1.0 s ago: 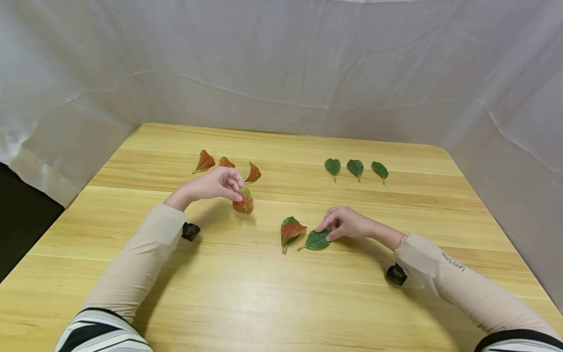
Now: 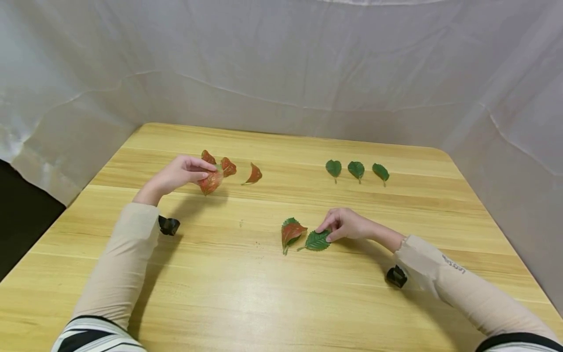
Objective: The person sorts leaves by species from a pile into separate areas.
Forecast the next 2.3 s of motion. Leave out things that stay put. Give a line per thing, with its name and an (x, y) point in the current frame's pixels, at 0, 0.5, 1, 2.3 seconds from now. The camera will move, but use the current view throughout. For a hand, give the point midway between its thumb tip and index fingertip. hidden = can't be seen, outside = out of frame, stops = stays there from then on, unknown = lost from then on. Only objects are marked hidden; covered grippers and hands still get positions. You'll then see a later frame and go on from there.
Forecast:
red leaf: (210, 183) (195, 186) (186, 193) (182, 193)
left hand: (214, 173) (198, 178) (189, 183) (193, 171)

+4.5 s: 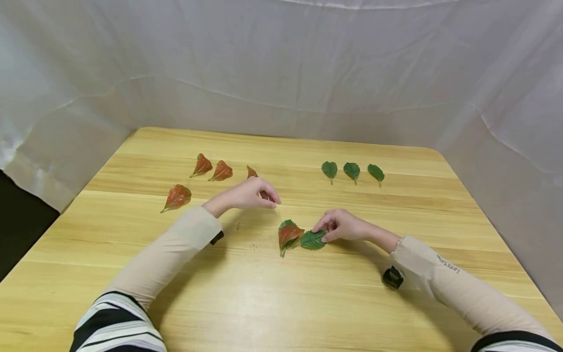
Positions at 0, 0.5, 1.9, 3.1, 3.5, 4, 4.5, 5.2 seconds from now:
red leaf: (289, 235) (289, 235) (289, 235) (289, 243) (295, 243) (306, 231) (321, 213) (334, 201)
left hand: (279, 205) (285, 216) (287, 224) stops

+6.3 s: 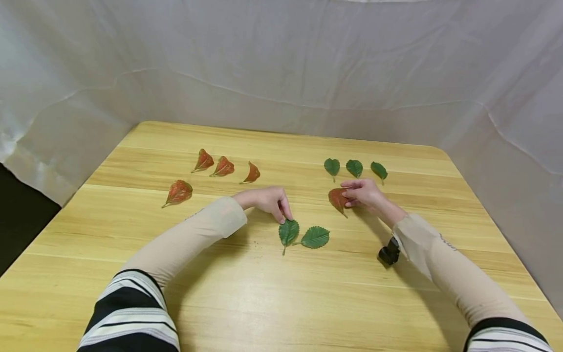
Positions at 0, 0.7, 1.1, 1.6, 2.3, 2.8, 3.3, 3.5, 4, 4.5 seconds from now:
red leaf: (338, 199) (336, 199) (335, 199) (333, 198) (322, 208) stops
right hand: (344, 190) (346, 183) (343, 186) (340, 190) (328, 200) (331, 197) (321, 224) (321, 230) (318, 238) (321, 248)

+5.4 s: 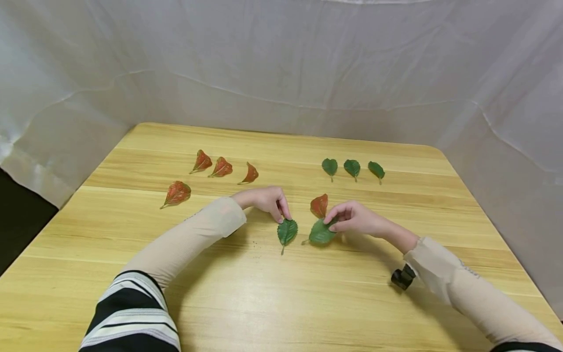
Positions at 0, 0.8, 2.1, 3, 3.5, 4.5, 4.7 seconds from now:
green leaf: (321, 233) (341, 218) (339, 197) stops
right hand: (329, 227) (349, 210) (344, 186) (340, 191) (344, 184) (325, 206) (319, 214)

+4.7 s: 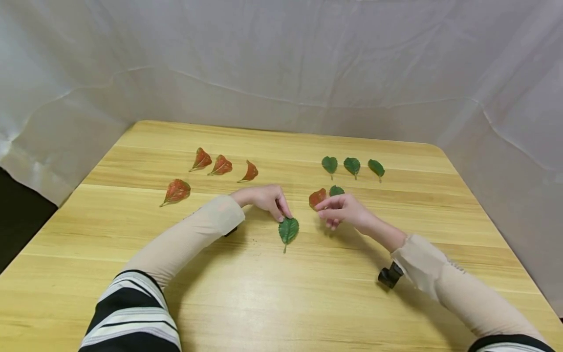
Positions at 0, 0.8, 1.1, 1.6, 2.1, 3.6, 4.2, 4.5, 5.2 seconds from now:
red leaf: (318, 199) (318, 199) (318, 199) (318, 199) (318, 199) (308, 206) (304, 201) (306, 190) (304, 178)
green leaf: (289, 230) (291, 236) (293, 237) stops
left hand: (288, 219) (292, 222) (292, 218) (304, 196) (316, 190) (316, 202) (309, 196) (309, 186) (303, 179)
right hand: (319, 213) (301, 235) (301, 238) stops

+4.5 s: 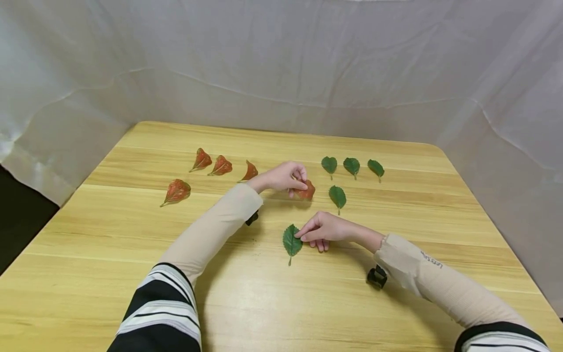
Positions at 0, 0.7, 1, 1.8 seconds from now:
red leaf: (305, 191) (303, 178) (302, 172) (283, 165)
left hand: (308, 186) (303, 179) (301, 174) (282, 158)

